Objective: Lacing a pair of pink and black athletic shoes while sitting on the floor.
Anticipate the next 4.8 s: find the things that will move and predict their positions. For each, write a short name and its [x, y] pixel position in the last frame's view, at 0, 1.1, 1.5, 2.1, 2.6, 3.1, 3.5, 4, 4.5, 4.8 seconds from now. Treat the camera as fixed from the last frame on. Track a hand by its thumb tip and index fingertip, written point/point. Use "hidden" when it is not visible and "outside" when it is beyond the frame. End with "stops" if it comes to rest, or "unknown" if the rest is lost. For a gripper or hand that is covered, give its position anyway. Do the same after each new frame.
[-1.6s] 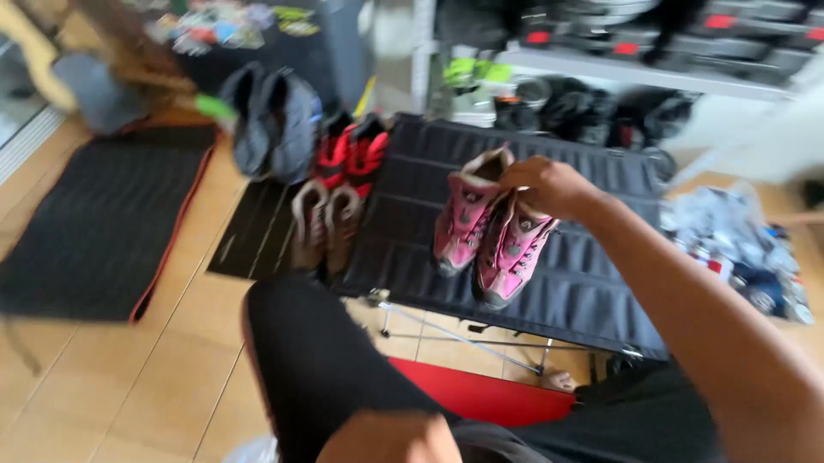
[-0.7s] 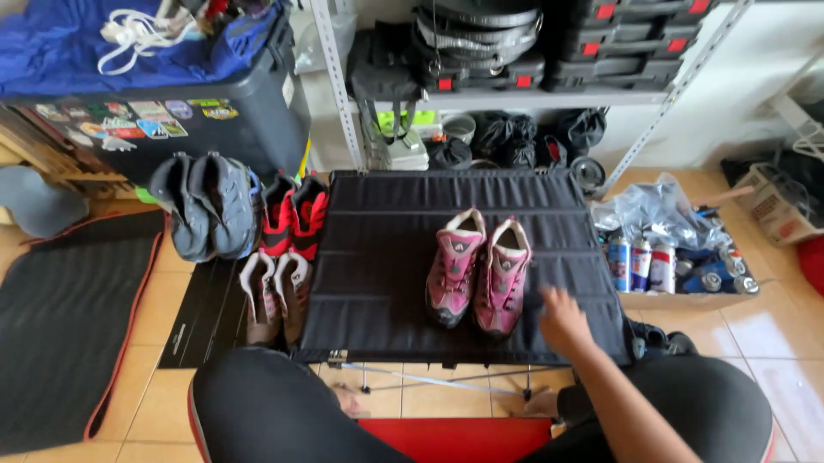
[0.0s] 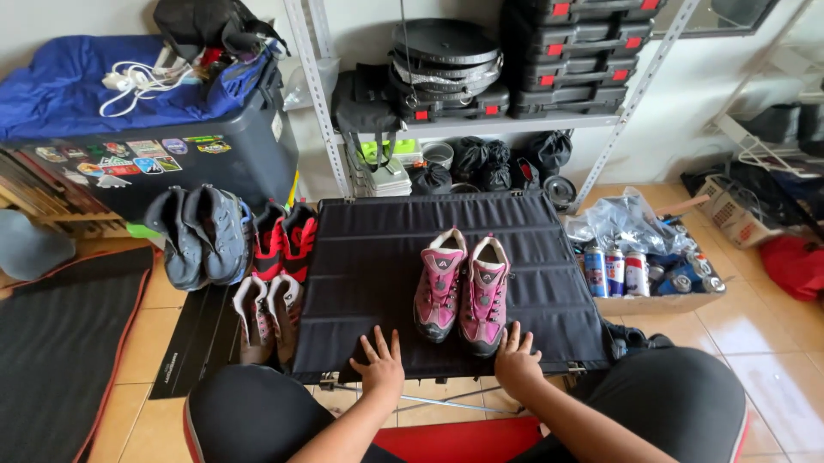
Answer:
pink and black athletic shoe: [439, 288] [443, 287] [429, 281] [368, 270] [363, 277] stops
pink and black athletic shoe: [485, 296] [488, 292] [478, 291] [450, 282] [449, 293] [445, 298] [444, 304] [437, 302] [444, 309] [448, 303]
left hand: [378, 367]/[393, 331] [455, 345]/[417, 287] [445, 331]/[403, 285] [388, 320]/[344, 282] [442, 301]/[438, 266] [443, 324]/[442, 321] [441, 324]/[440, 315] [440, 316]/[440, 301] [443, 296]/[442, 280] [449, 290]/[443, 275]
right hand: [509, 360]/[506, 332] [467, 340]/[504, 308] [472, 333]/[493, 304] [449, 314]/[473, 299] [447, 342]/[473, 325] [462, 294]/[460, 288] [444, 293]/[445, 298] [458, 281]/[453, 282] [482, 282]/[480, 287] [492, 273]/[485, 279]

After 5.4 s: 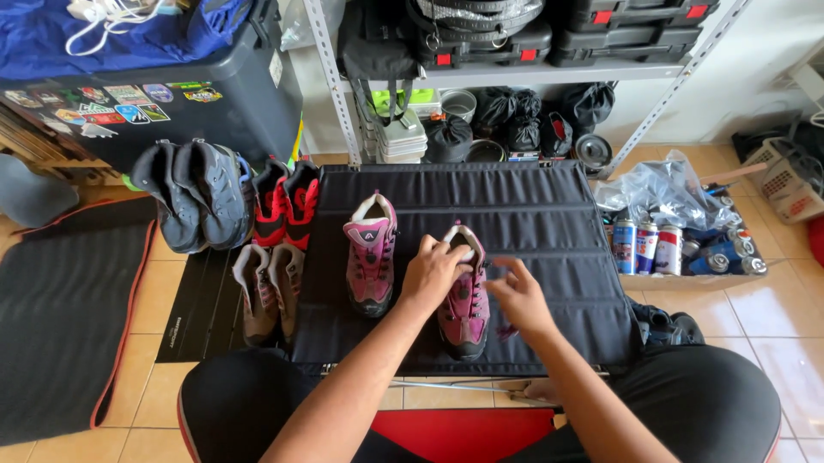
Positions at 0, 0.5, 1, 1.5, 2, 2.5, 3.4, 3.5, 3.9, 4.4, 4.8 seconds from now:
pink and black athletic shoe: [463, 293] [460, 294] [464, 293] [465, 278] [458, 268] stops
pink and black speckled shoelace: [506, 331] [506, 331] [506, 331] [506, 331] [506, 331] [461, 311] [459, 315] [459, 314] [458, 319] [502, 297] [467, 313]
left hand: [469, 270]/[467, 254] [444, 269]/[459, 246] [450, 281]/[442, 241] [459, 317]/[436, 266] [465, 311]/[445, 266] [474, 320]/[471, 304] [470, 320]/[468, 307] [469, 318]/[469, 306] [474, 319]/[468, 310] [460, 312]/[457, 305] [468, 318]/[468, 309]
right hand: [490, 283]/[494, 261] [468, 276]/[467, 245] [468, 277]/[482, 253] [461, 317]/[483, 278] [516, 267]/[499, 263] [486, 313]/[480, 294] [475, 316]/[474, 312] [474, 316]/[473, 312] [473, 311]/[474, 317] [607, 273]/[603, 274] [477, 319]/[478, 314]

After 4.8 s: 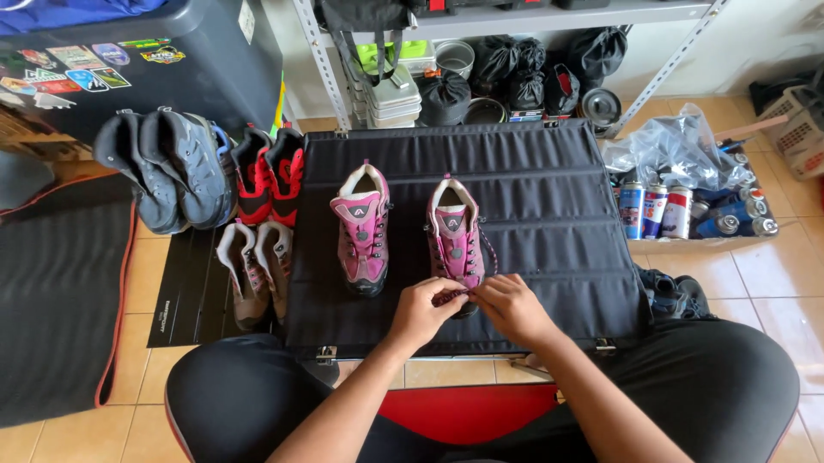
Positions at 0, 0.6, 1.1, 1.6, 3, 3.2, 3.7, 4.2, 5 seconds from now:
pink and black speckled shoelace: [466, 291] [484, 285] [549, 266] [538, 268] [506, 269] [550, 272] [550, 267] [544, 268] [536, 258]
left hand: [467, 298]/[466, 288] [464, 293]/[464, 285] [426, 272]/[429, 270] [481, 307]/[475, 296] [447, 282]/[446, 293] [456, 289]/[451, 299] [452, 292]/[454, 263] [456, 283]/[454, 271] [451, 283]/[451, 268]
right hand: [476, 298]/[477, 292] [489, 297]/[491, 281] [597, 240]/[587, 252] [485, 298]/[482, 306] [508, 281]/[515, 252] [481, 290]/[480, 290] [498, 285]/[497, 298] [473, 323]/[474, 329] [506, 287]/[502, 286]

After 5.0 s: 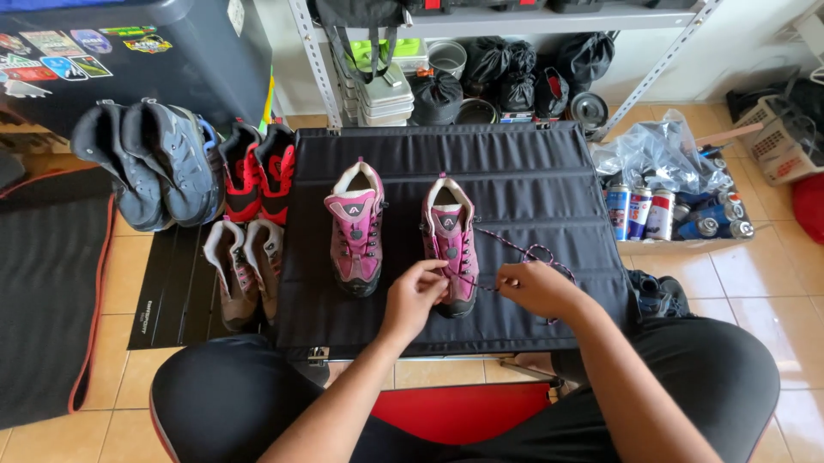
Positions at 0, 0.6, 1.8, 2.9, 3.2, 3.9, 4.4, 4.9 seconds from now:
left hand: [446, 281]/[446, 266] [447, 285]/[457, 271] [447, 286]/[445, 275] [447, 286]/[444, 276] [447, 286]/[445, 275] [447, 279]/[444, 277] [440, 276]/[438, 275] [409, 257]/[408, 256]
right hand: [501, 285]/[496, 284] [505, 292]/[509, 291] [473, 277]/[474, 273] [473, 276]/[468, 280] [469, 275]/[468, 275] [462, 275]/[461, 277] stops

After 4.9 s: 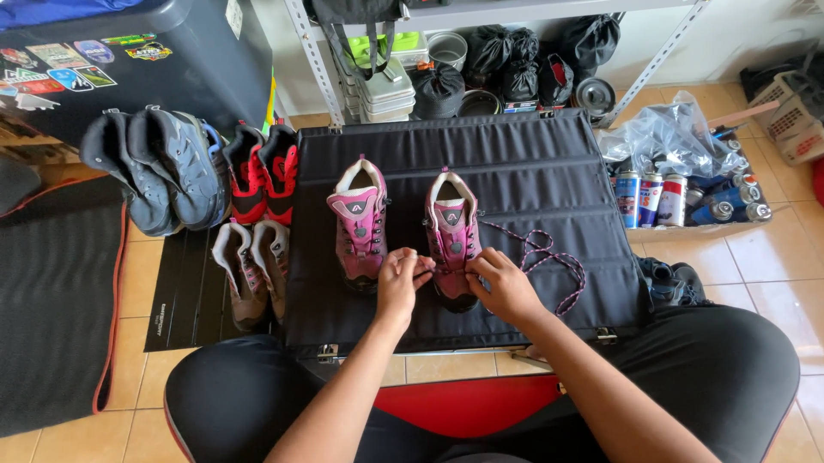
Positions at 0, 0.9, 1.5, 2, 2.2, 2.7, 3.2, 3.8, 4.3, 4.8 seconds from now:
pink and black speckled shoelace: [543, 258] [550, 259] [529, 269] [531, 269] [530, 269] [516, 262] [516, 264] [396, 271] [325, 289] [326, 283]
left hand: [414, 253]/[414, 253] [442, 262]/[436, 253] [441, 259]/[436, 251] [441, 261]/[438, 251] [436, 259]/[432, 252] [365, 238]/[361, 237] [431, 281]/[430, 260] [341, 270]/[341, 274] [435, 279]/[434, 254] [410, 270]/[411, 269]
right hand: [468, 276]/[470, 272] [491, 245]/[493, 233] [450, 266]/[449, 259] [443, 267]/[443, 262] [437, 270]/[439, 264] [442, 273]/[449, 272] [448, 276]/[450, 273] stops

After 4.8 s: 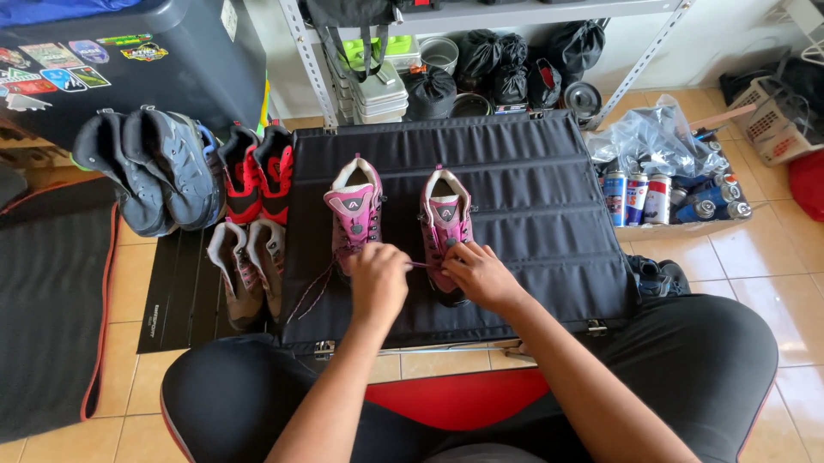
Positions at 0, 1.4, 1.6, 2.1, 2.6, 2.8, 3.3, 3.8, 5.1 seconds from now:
pink and black speckled shoelace: [322, 280] [323, 273] [321, 276] [324, 276] [437, 256] [449, 261] [473, 291] [469, 306] [468, 331]
left hand: [405, 266]/[406, 266] [414, 268]/[412, 267] [427, 265]/[425, 263] [439, 264]/[438, 260] [415, 259]/[413, 256] [414, 257]/[412, 255] [444, 273]/[460, 262] [468, 277]/[471, 255] [458, 287]/[458, 274]
right hand: [445, 273]/[449, 272] [449, 277]/[452, 259] [453, 273]/[455, 255] [475, 261]/[470, 262] [570, 234]/[569, 245] [561, 264]/[571, 259] [478, 272]/[470, 273] [466, 288]/[467, 282] [472, 272]/[472, 268]

